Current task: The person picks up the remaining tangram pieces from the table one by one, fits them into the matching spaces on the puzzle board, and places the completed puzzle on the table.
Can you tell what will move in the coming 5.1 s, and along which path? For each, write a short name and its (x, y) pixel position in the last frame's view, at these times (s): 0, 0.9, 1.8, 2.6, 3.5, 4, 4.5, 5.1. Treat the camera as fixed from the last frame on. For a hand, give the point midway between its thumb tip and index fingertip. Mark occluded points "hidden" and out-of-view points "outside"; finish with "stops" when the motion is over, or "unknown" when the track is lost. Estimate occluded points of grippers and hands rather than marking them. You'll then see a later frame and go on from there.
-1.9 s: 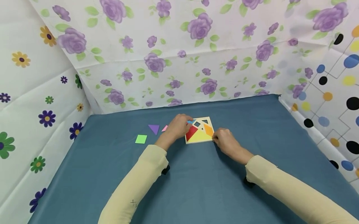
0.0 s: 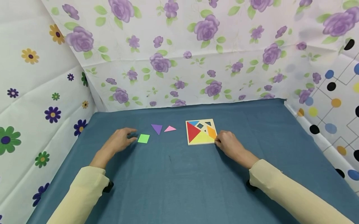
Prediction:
green square tangram piece: (144, 139) (144, 139) (144, 138) (143, 138) (142, 139) (142, 140) (145, 137) (160, 132)
left hand: (137, 134) (143, 138) (144, 136) (143, 136) (140, 136) (140, 137) (143, 135) (156, 130)

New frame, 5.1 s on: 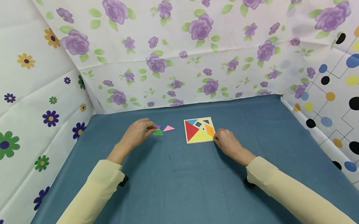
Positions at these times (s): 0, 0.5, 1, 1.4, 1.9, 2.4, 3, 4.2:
green square tangram piece: (158, 132) (171, 128) (181, 125) (187, 123) (193, 122) (196, 122) (197, 123) (198, 124)
left hand: (155, 130) (169, 126) (180, 123) (185, 121) (191, 118) (194, 118) (196, 118) (197, 120)

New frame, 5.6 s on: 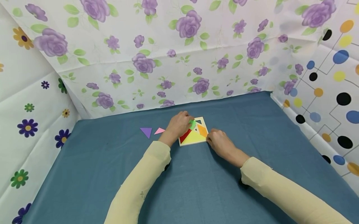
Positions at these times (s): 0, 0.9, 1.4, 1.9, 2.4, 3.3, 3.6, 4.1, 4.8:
left hand: (191, 122) (190, 122) (190, 121) (190, 122) (192, 124) (180, 121) (172, 121) (161, 122) (158, 129)

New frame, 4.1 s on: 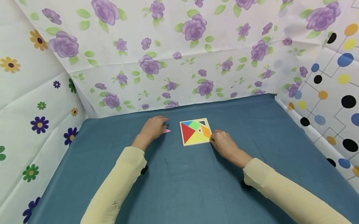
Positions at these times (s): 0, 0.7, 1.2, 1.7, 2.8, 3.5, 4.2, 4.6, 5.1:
small pink triangle tangram piece: (166, 131) (166, 131) (166, 131) (166, 130) (166, 131) (166, 131) (166, 130) (173, 129) (181, 129)
left hand: (165, 122) (162, 129) (163, 129) (163, 128) (164, 130) (164, 130) (165, 126) (171, 125) (179, 126)

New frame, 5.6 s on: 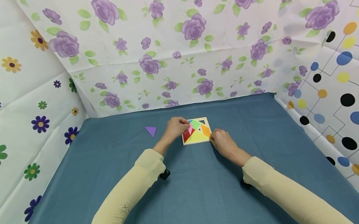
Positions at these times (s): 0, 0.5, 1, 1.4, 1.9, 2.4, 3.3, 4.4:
small pink triangle tangram piece: (190, 128) (196, 128) (198, 129) (200, 130) stops
left hand: (187, 125) (193, 124) (194, 124) (195, 126) stops

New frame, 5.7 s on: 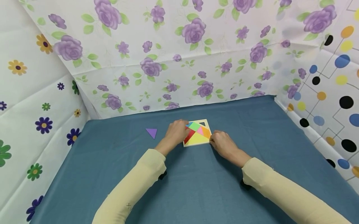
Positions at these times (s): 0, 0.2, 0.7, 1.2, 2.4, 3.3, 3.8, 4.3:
left hand: (187, 126) (184, 126) (173, 125) (162, 125) (151, 130) stops

